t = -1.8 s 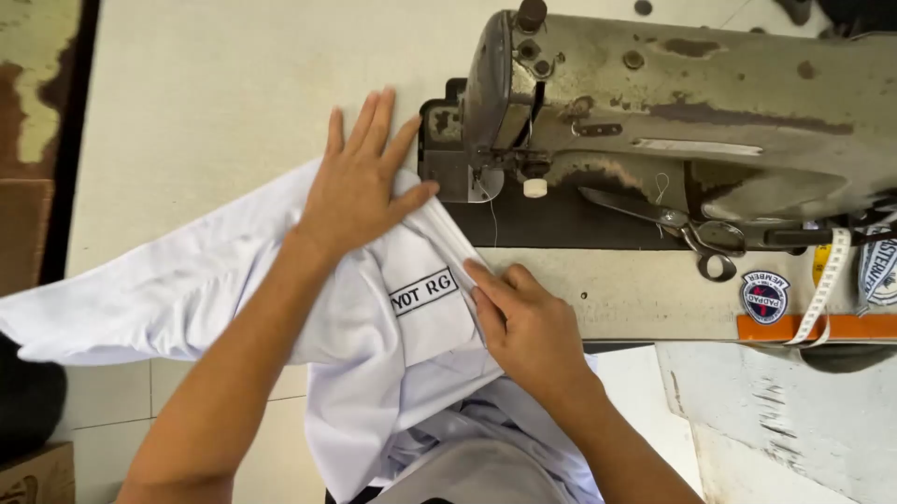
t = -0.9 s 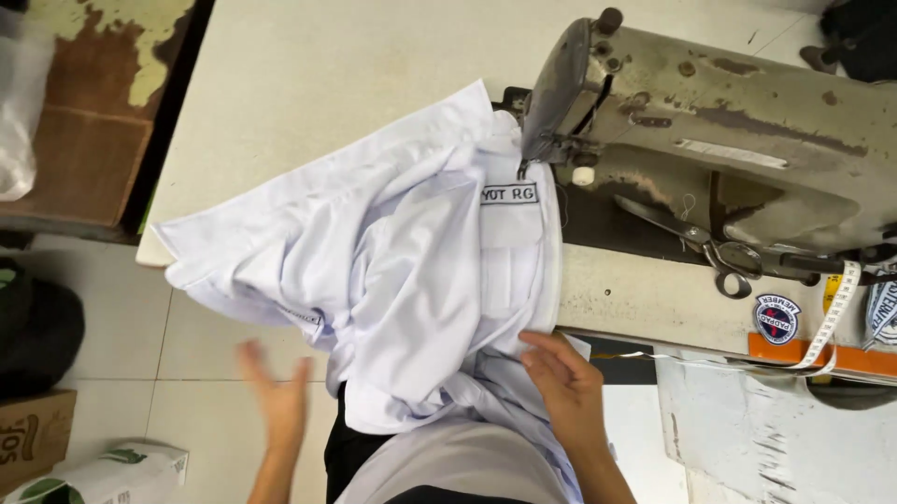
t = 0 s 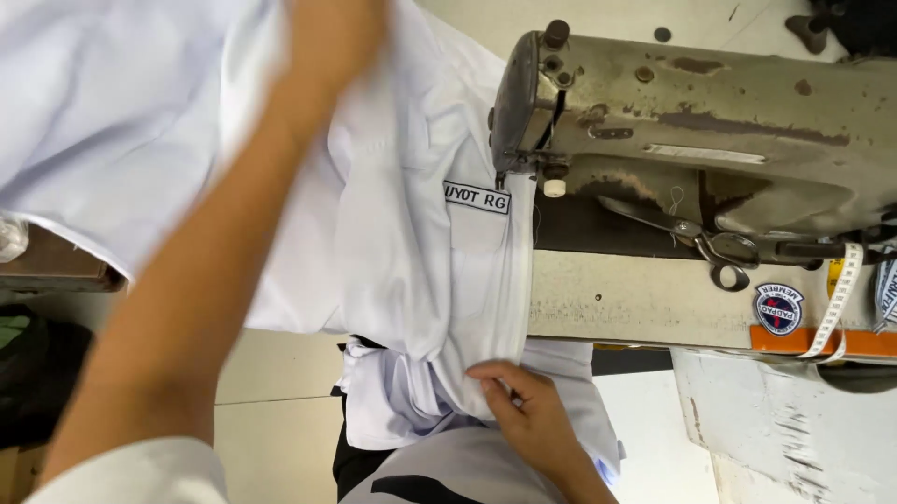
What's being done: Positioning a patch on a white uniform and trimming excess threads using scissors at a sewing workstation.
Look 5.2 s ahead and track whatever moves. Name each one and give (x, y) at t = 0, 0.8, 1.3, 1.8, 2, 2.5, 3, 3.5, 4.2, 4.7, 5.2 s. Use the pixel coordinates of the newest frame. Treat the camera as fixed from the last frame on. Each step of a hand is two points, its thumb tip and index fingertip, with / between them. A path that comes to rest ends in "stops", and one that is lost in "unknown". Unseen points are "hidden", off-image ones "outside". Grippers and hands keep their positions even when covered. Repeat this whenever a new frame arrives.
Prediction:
white uniform shirt: (322, 182) (299, 174) (281, 200) (309, 223) (320, 220) (324, 198) (325, 195) (339, 208) stops
left hand: (420, 40)/outside (465, 208)/(459, 156) (406, 380)/(343, 348) (124, 259)/(110, 256) (291, 172)/(303, 162) (499, 263)/(444, 174) (487, 251)/(464, 154) (486, 226)/(477, 182) (496, 234)/(496, 188) (509, 293)/(506, 231) (507, 305)/(501, 240)
right hand: (485, 385)/(469, 380) (503, 299)/(493, 268) (520, 377)/(543, 334) (543, 398)/(546, 408) (564, 361)/(561, 339) (527, 213)/(539, 183) (488, 256)/(530, 189) (513, 176)/(527, 172) (522, 188)/(538, 196) (686, 302)/(688, 285) (792, 324)/(816, 319)

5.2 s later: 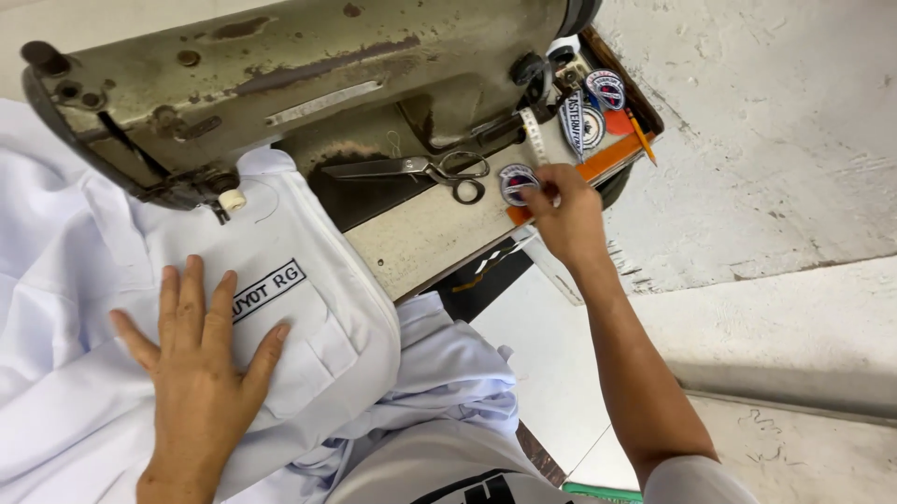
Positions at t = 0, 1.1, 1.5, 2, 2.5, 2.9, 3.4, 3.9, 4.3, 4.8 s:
round PADPAO member patch: (519, 185) (216, 260) (214, 256) (209, 250) stops
left hand: (282, 330)/(232, 277) (209, 287)/(204, 272) (221, 297)/(212, 270) (199, 292)/(188, 276) (195, 291)/(193, 272) (175, 290)/(185, 269) (176, 299)/(184, 270) (173, 308)/(180, 278) stops
right hand: (523, 192)/(535, 179) (207, 229)/(196, 219) (234, 276)/(215, 251) (228, 262)/(215, 240) (230, 257)/(216, 240) (235, 256)/(218, 242) (265, 237)/(211, 243) (262, 242)/(213, 244) (256, 249)/(217, 243) (257, 251)/(216, 245)

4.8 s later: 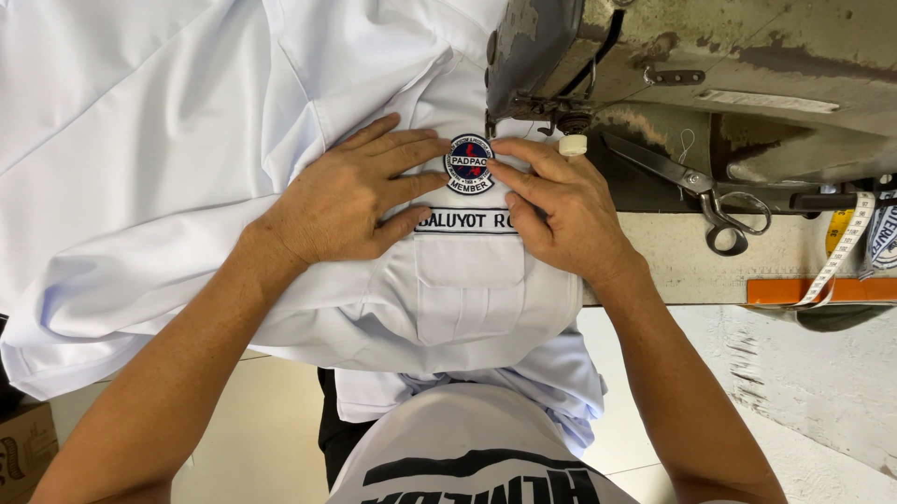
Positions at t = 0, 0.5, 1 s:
left hand: (430, 207)/(447, 178) (467, 182)/(448, 176) (470, 171)/(463, 148)

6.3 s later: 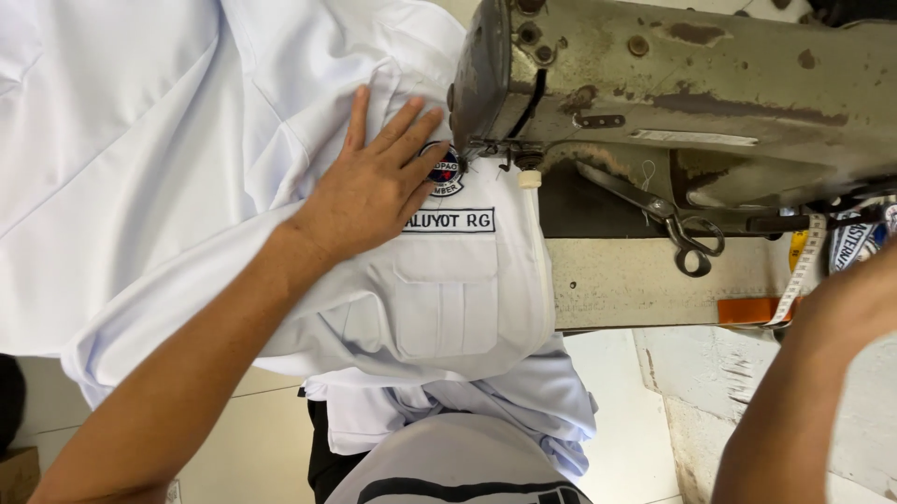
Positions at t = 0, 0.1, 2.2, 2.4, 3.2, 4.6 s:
white uniform shirt: (273, 182) (262, 182) (282, 195) (280, 199) (282, 192) (293, 181)
round PADPAO member patch: (442, 169) (440, 167) (451, 156) (451, 158) (453, 154) (460, 140)
left hand: (433, 181)/(446, 140) (414, 176)/(434, 150) (452, 209)/(464, 168) (452, 209)/(464, 168) (421, 168)/(412, 118) (471, 224)/(469, 159)
right hand: (847, 269)/(879, 246) (789, 301)/(791, 279) unknown

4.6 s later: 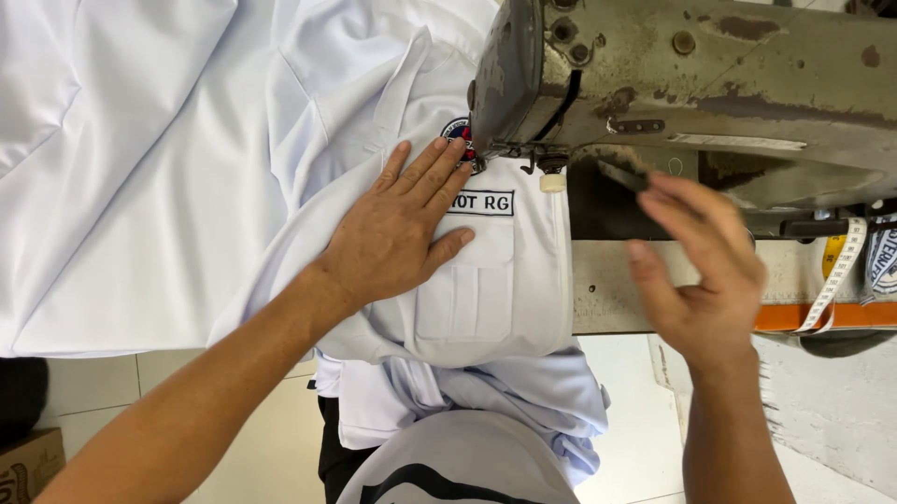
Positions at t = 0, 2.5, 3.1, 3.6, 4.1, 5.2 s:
white uniform shirt: (287, 189) (290, 217) (278, 198) (286, 240) (335, 294) (416, 283)
round PADPAO member patch: (461, 146) hidden (451, 150) (447, 169) (458, 198) (460, 185)
left hand: (472, 233)/(471, 164) (427, 207)/(462, 159) (485, 236)/(463, 171) (378, 148)/(372, 73) (334, 343)/(283, 294) (437, 264)/(465, 184)
right hand: (620, 246)/(635, 204) outside (483, 348)/(487, 337) (543, 304)/(575, 265) (625, 257)/(693, 205) (502, 248)/(512, 178)

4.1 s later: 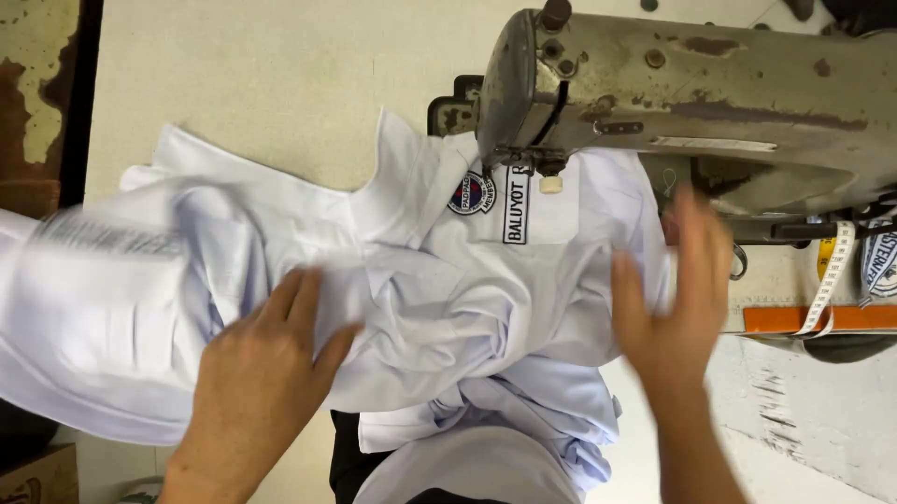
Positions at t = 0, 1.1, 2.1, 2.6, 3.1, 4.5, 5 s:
white uniform shirt: (357, 280) (430, 276) (441, 269) (429, 256) (433, 253) (418, 262) (419, 274)
round PADPAO member patch: (469, 193) (471, 186) (476, 183) (469, 177) (472, 177) (466, 159) (459, 159)
left hand: (354, 329)/(310, 283) (450, 257)/(475, 185) (476, 243)/(484, 195) (448, 245)/(478, 191) (432, 243)/(474, 191) (465, 242)/(478, 174) (471, 238)/(480, 170)
right hand: (623, 248)/(682, 196) (510, 244)/(518, 181) (510, 196)/(515, 187) (488, 233)/(486, 198) (480, 234)/(480, 196) (510, 219)/(492, 184) unknown

